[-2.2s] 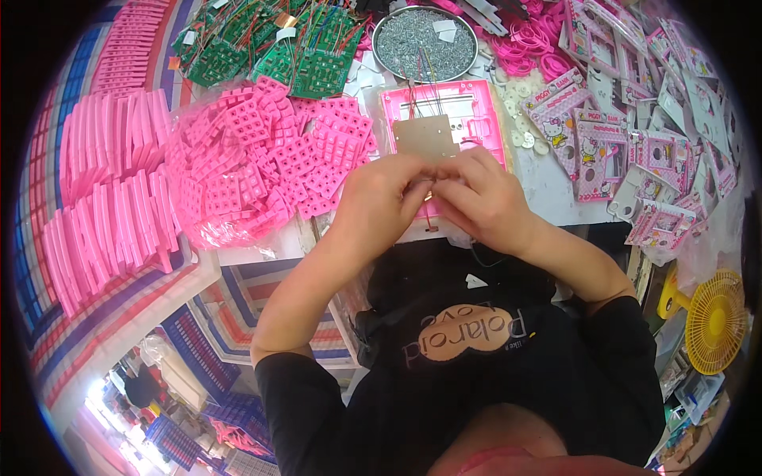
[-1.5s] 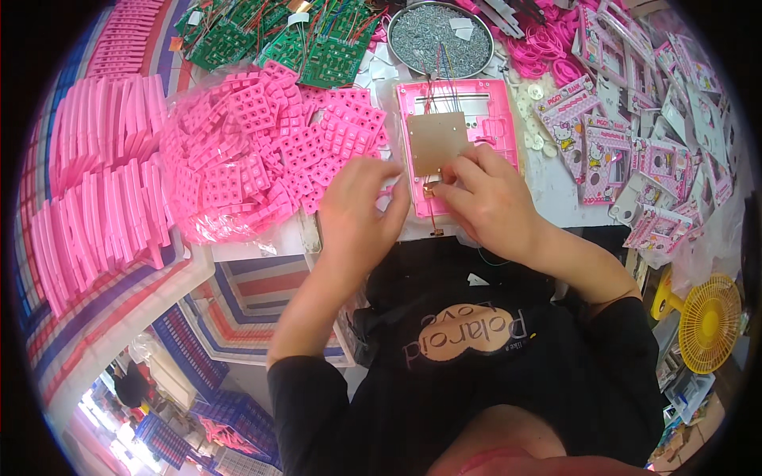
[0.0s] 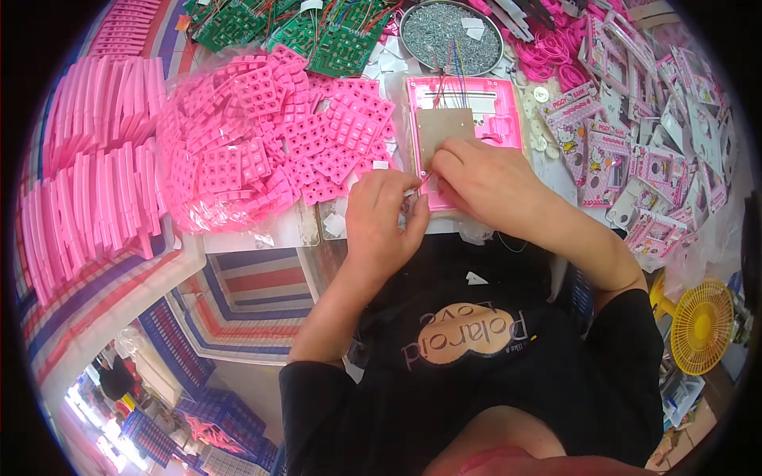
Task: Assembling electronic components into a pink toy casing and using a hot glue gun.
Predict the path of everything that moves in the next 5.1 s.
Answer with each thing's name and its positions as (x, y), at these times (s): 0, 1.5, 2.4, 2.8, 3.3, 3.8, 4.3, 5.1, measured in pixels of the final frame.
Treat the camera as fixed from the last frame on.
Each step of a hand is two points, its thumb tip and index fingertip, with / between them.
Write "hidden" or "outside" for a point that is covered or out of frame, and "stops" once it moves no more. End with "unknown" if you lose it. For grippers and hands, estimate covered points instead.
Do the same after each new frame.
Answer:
left hand: (417, 195)/(413, 184) (412, 198)/(405, 182) (411, 169)/(404, 165) (463, 173)/(461, 167) (405, 204)/(430, 179) (396, 212)/(431, 185) (432, 256)/(453, 228) (475, 210)/(483, 201)
right hand: (449, 187)/(444, 169) (443, 183)/(435, 159) (465, 210)/(452, 181) (479, 194)/(487, 169) (478, 199)/(479, 188) (493, 213)/(497, 201) (491, 206)/(492, 197) (523, 195)/(531, 186)

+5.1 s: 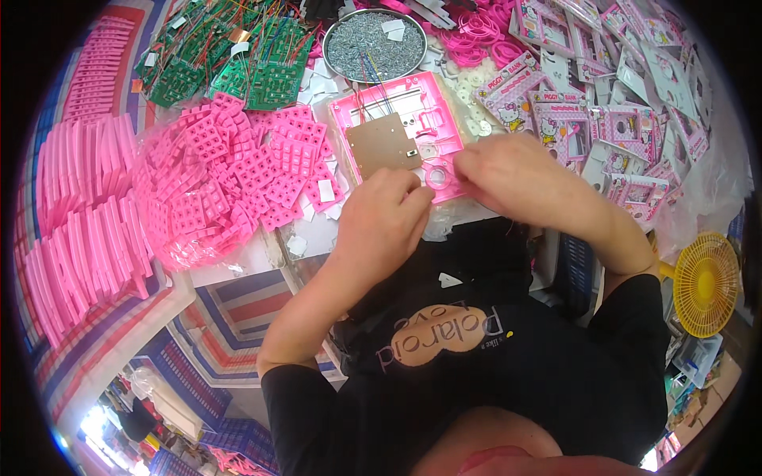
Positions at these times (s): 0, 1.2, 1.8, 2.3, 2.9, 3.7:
brown circuit board with wires: (383, 145) (383, 145) (380, 156) (394, 149) (392, 149) (394, 158)
left hand: (424, 209)/(429, 198) (422, 220)/(456, 192) (361, 101)/(351, 89) (380, 148)/(387, 130) (377, 129)/(376, 120) (396, 116)/(391, 111)
right hand: (471, 185)/(477, 174) (421, 127)/(416, 115) (397, 136)/(385, 123) (367, 75)/(346, 76) (406, 81)/(403, 76) (426, 153)/(427, 145)

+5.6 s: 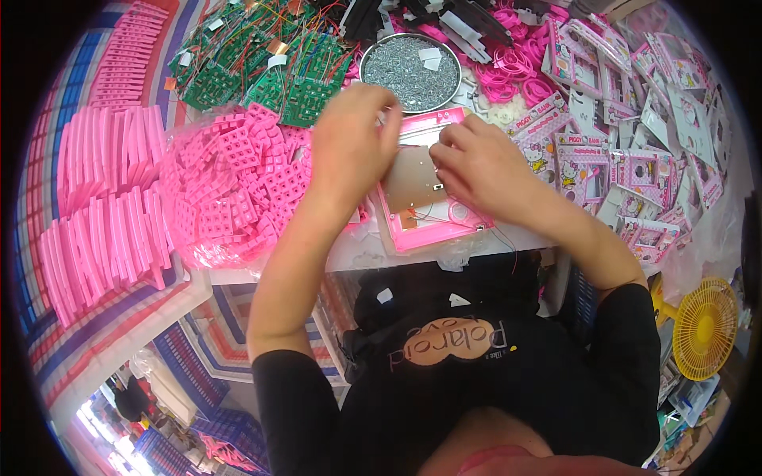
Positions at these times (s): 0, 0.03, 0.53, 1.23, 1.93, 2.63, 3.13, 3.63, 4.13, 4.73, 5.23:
pink toy casing: (429, 180) (429, 180) (429, 180) (446, 192) (433, 180) (448, 196) (444, 191) (428, 181) (445, 192) (428, 182) (428, 182)
brown circuit board with wires: (411, 178) (411, 178) (411, 178) (417, 177) (423, 176) (429, 180) (433, 183) (419, 174) (419, 161) (413, 182) (413, 182)
left hand: (406, 123)/(397, 112) (395, 115)/(382, 105) (387, 128)/(380, 116) (443, 163)/(438, 157) (411, 171)/(411, 158) (435, 172)/(430, 166) (426, 162)/(419, 161) (418, 175)/(417, 165) (433, 184)/(434, 168) (365, 139)/(360, 132) (412, 138)/(402, 129)
right hand: (450, 169)/(437, 151) (454, 168)/(440, 151) (460, 171)/(449, 158) (475, 162)/(467, 147) (447, 158)/(444, 150) (464, 163)/(455, 147) (455, 170)/(451, 159) (451, 162)/(444, 152) (464, 169)/(444, 152) (469, 173)/(457, 169) (441, 132)/(438, 116)

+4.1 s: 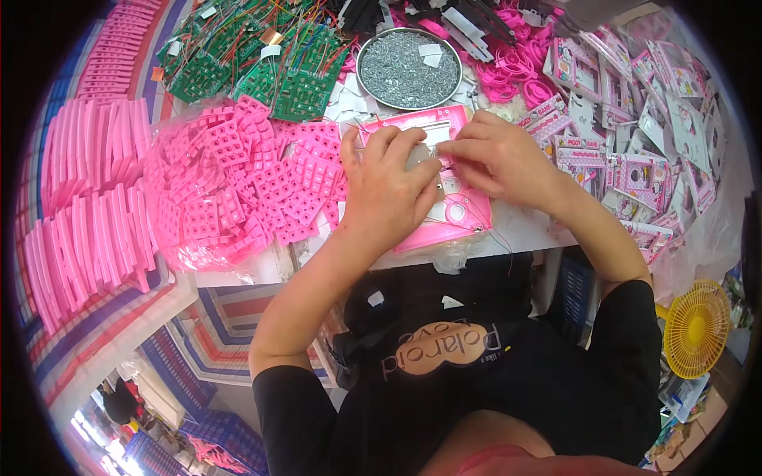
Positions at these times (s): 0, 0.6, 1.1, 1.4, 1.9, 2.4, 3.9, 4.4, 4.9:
pink toy casing: (445, 193) (427, 183) stops
brown circuit board with wires: (420, 161) (415, 182) stops
black and gray plastic module: hidden hidden hidden hidden hidden hidden (444, 116) (412, 168) (424, 169)
left hand: (430, 184)/(432, 168) (361, 136)/(356, 128) (410, 136)/(400, 127) (408, 150)/(399, 143) (403, 152)/(400, 146) (402, 157)/(403, 152) (376, 151)/(371, 149) (392, 157)/(391, 153) (398, 165)/(396, 161)
right hand: (463, 169)/(443, 151) (467, 174)/(455, 169) (443, 131)/(440, 114) (413, 154)/(431, 142) (431, 149)/(422, 135) (439, 164)/(414, 131) (454, 134)/(463, 86) (418, 195)/(403, 133) (448, 185)/(436, 138)

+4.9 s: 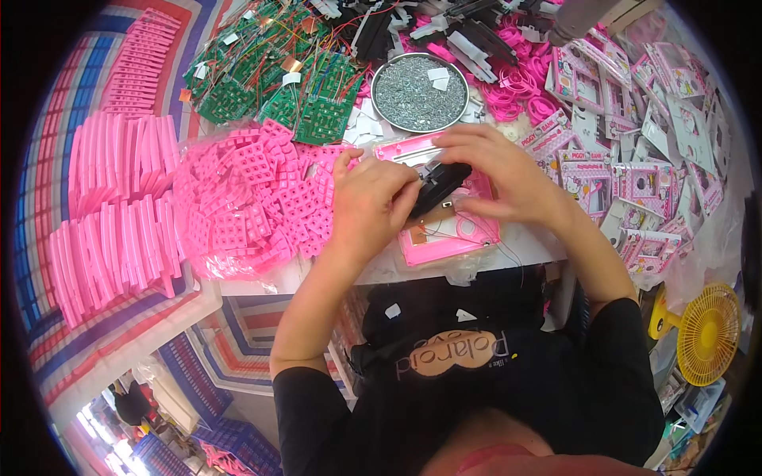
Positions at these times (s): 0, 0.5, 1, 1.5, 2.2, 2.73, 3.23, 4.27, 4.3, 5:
black and gray plastic module: (437, 187) (426, 191) (413, 199) (415, 203) (431, 195) (446, 189) (437, 187) (423, 203) (423, 203) (423, 153)
gray electric screwdriver: (581, 17) hidden hidden hidden (597, 25) (620, 115) (626, 178) (577, 198) (577, 195) outside
left hand: (411, 184)/(408, 180) (406, 193)/(409, 184) (411, 184)/(403, 182) (411, 186)/(405, 182) (420, 90)/(404, 90) (430, 173)/(427, 166) (437, 205)/(432, 192) (427, 220)/(413, 188) (428, 221)/(415, 188) (422, 195)/(396, 153)
right hand: (457, 202)/(444, 159) (444, 206)/(423, 180) (449, 214)/(436, 196) (457, 202)/(440, 177) (598, 5)/outside (563, 136)/(529, 90) (505, 219)/(496, 156) (407, 222)/(416, 184) (408, 223)/(413, 176) (435, 141)/(428, 131)

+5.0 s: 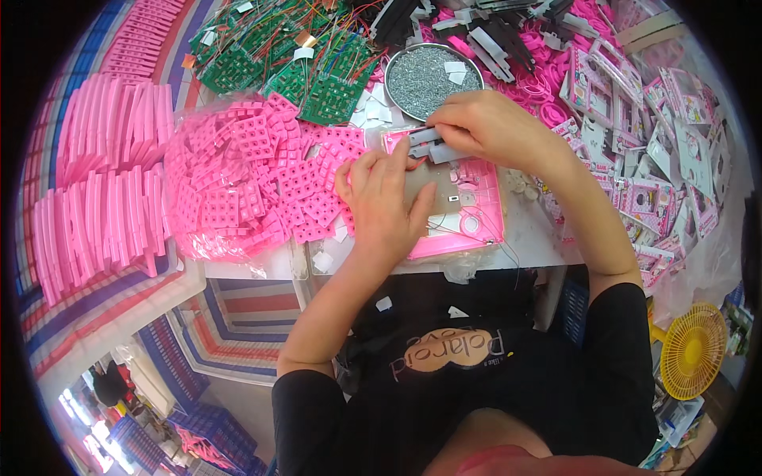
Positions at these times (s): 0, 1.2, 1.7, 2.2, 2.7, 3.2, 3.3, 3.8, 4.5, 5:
pink toy casing: (444, 194) (444, 194) (444, 194) (444, 194) (444, 194) (455, 193) (442, 174) (246, 326) hidden hidden
brown circuit board with wires: (436, 190) (436, 190) (436, 190) (436, 190) (436, 190) (462, 201) (459, 198) hidden hidden hidden
black and gray plastic module: (433, 145) (448, 138) (448, 138) (448, 138) (452, 142) (460, 145) (416, 154) hidden hidden hidden
gray electric screwdriver: (617, 17) (617, 17) (625, 91) (639, 131) (562, 66) (530, 28) (581, 30) stops
pink plastic ring piece: hidden hidden hidden hidden hidden hidden hidden hidden (516, 175) (474, 205)
left hand: (428, 187)/(407, 141) (441, 76)/(421, 76) (451, 176)/(447, 167) (461, 186)/(459, 176) (450, 158)/(441, 137) (444, 161)/(446, 130) (399, 184)/(394, 140) (231, 335)/(225, 332) (317, 295)/(306, 289) (331, 307)/(336, 291)
right hand: (447, 134)/(440, 123) (659, 74)/(665, 45) (542, 113)/(519, 50) (567, 151)/(554, 97) (464, 90)/(474, 71) (486, 45)/(469, 17) (545, 39)/(535, 11) (542, 97)/(534, 79) (531, 185)/(525, 165) (483, 221)/(475, 182)

